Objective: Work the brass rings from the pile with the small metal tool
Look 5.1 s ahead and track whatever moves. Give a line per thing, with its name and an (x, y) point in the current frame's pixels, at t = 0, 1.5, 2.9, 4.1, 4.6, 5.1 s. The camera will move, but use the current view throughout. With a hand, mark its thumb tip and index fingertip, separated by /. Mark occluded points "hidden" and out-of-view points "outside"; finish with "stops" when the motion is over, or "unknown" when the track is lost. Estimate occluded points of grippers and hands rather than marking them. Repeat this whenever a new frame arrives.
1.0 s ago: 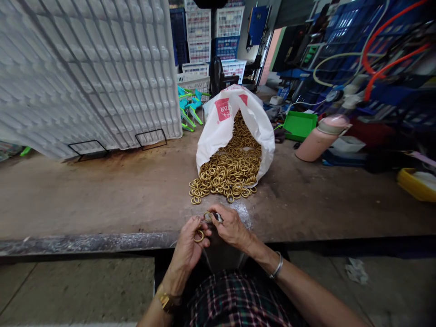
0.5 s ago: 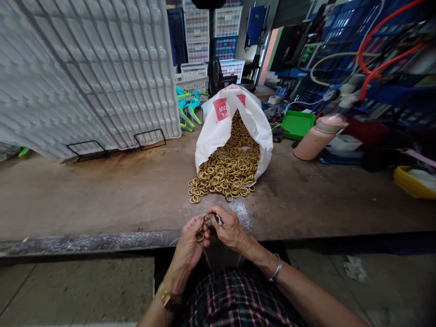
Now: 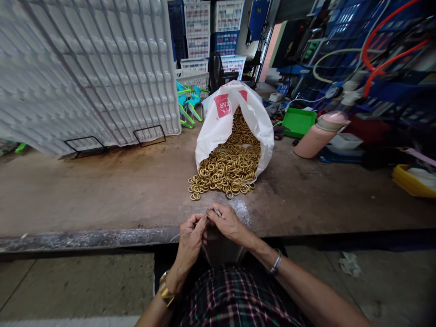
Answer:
small metal tool: (217, 213) (208, 221) (218, 204) (219, 207) (210, 217) (206, 212)
handful of brass rings: hidden hidden (194, 227) (204, 229) hidden hidden
left hand: (207, 217)/(209, 222) (203, 217)/(204, 223) (198, 211)/(196, 211) (209, 214)/(209, 219) (207, 214)/(207, 221) (200, 219)/(202, 225)
right hand: (207, 211)/(209, 219) (212, 221)/(207, 220) (209, 204)/(209, 207) (212, 206)/(211, 214) (215, 221)/(209, 218) (208, 215)/(205, 212)

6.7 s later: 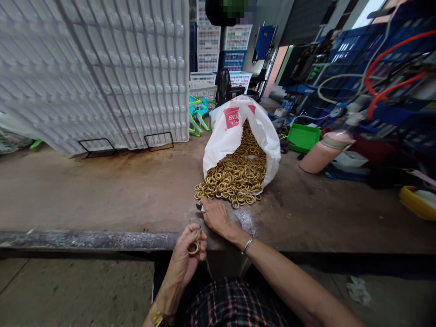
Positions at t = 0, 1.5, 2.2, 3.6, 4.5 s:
small metal tool: (200, 207) (230, 217) (223, 228) (221, 229) (209, 182)
handful of brass rings: (193, 247) (217, 240) hidden hidden (204, 248)
left hand: (199, 231)/(198, 230) (222, 221)/(222, 229) (221, 222)/(220, 229) (221, 224)/(219, 231) (210, 228)/(210, 225)
right hand: (206, 209)/(202, 205) (222, 217)/(224, 224) (227, 231)/(221, 228) (227, 232)/(220, 229) (211, 185)/(211, 181)

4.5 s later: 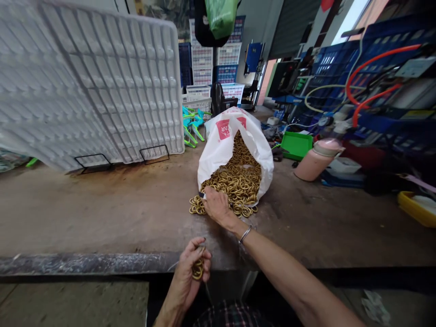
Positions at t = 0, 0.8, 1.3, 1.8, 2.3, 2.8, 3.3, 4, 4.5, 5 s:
small metal tool: (203, 195) (207, 199) (205, 201) (222, 210) (229, 229) (225, 227) (225, 229) (216, 240) (216, 228) (189, 203)
handful of brass rings: (198, 270) (196, 264) (199, 264) (202, 255) hidden hidden hidden hidden hidden (196, 267)
left hand: (203, 247)/(204, 243) (199, 240)/(200, 247) (204, 241)/(204, 246) (207, 233)/(205, 230) (214, 229)/(214, 234) (217, 233)/(217, 237) (216, 235)/(218, 243) (213, 236)/(214, 242) (220, 245)/(219, 255) (199, 242)/(201, 249)
right hand: (206, 198)/(206, 195) (211, 200)/(209, 198) (210, 202)/(210, 202) (217, 210)/(213, 211) (220, 228)/(220, 237) (216, 226)/(219, 236) (216, 228)/(219, 240) (223, 243)/(215, 239) (222, 235)/(217, 230) (196, 203)/(192, 199)

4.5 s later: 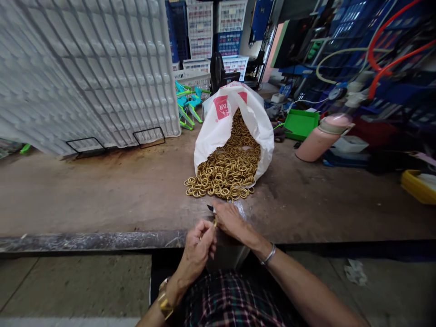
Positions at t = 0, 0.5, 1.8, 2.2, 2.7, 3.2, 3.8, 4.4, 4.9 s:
small metal tool: (212, 209) (185, 186) (183, 186) (192, 185) (224, 193) (226, 202) (225, 201) (225, 205) (226, 208)
handful of brass rings: hidden (191, 244) (188, 247) (190, 247) (194, 226) hidden hidden hidden (207, 235)
left hand: (214, 224)/(213, 233) (193, 222)/(195, 228) (196, 228)/(195, 227) (197, 228)/(196, 225) (206, 217)/(205, 215) (218, 209)/(219, 212) (217, 206)/(218, 212) (217, 210)/(217, 216) (213, 213)/(214, 220)
right hand: (218, 215)/(213, 210) (192, 186)/(188, 182) (188, 187)/(187, 184) (197, 188)/(193, 187) (218, 197)/(212, 197) (216, 204)/(217, 208) (216, 199)/(218, 211) (216, 205)/(217, 213) (216, 206)/(219, 218)

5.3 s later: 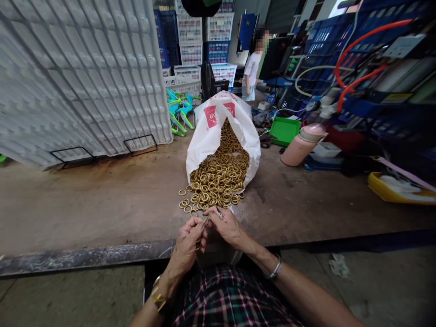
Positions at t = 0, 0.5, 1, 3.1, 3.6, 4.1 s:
small metal tool: (219, 213) (208, 225) (207, 212) hidden (209, 217) (212, 218)
left hand: (204, 222)/(205, 229) (204, 221)/(203, 229) (203, 229)/(203, 240) unknown
right hand: (210, 214)/(205, 219) (212, 227)/(205, 226) (212, 217)/(207, 215) unknown

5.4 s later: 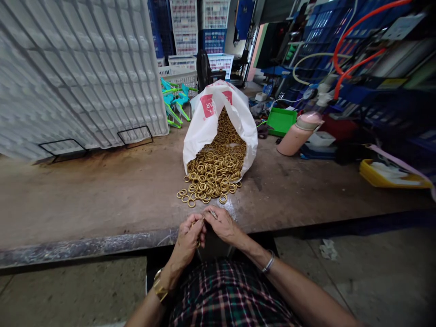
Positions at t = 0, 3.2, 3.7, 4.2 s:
small metal tool: (213, 214) (193, 208) (211, 202) (211, 207)
right hand: (205, 212)/(203, 219) (200, 209)/(196, 206) (203, 204)/(206, 209) (200, 210)/(204, 215)

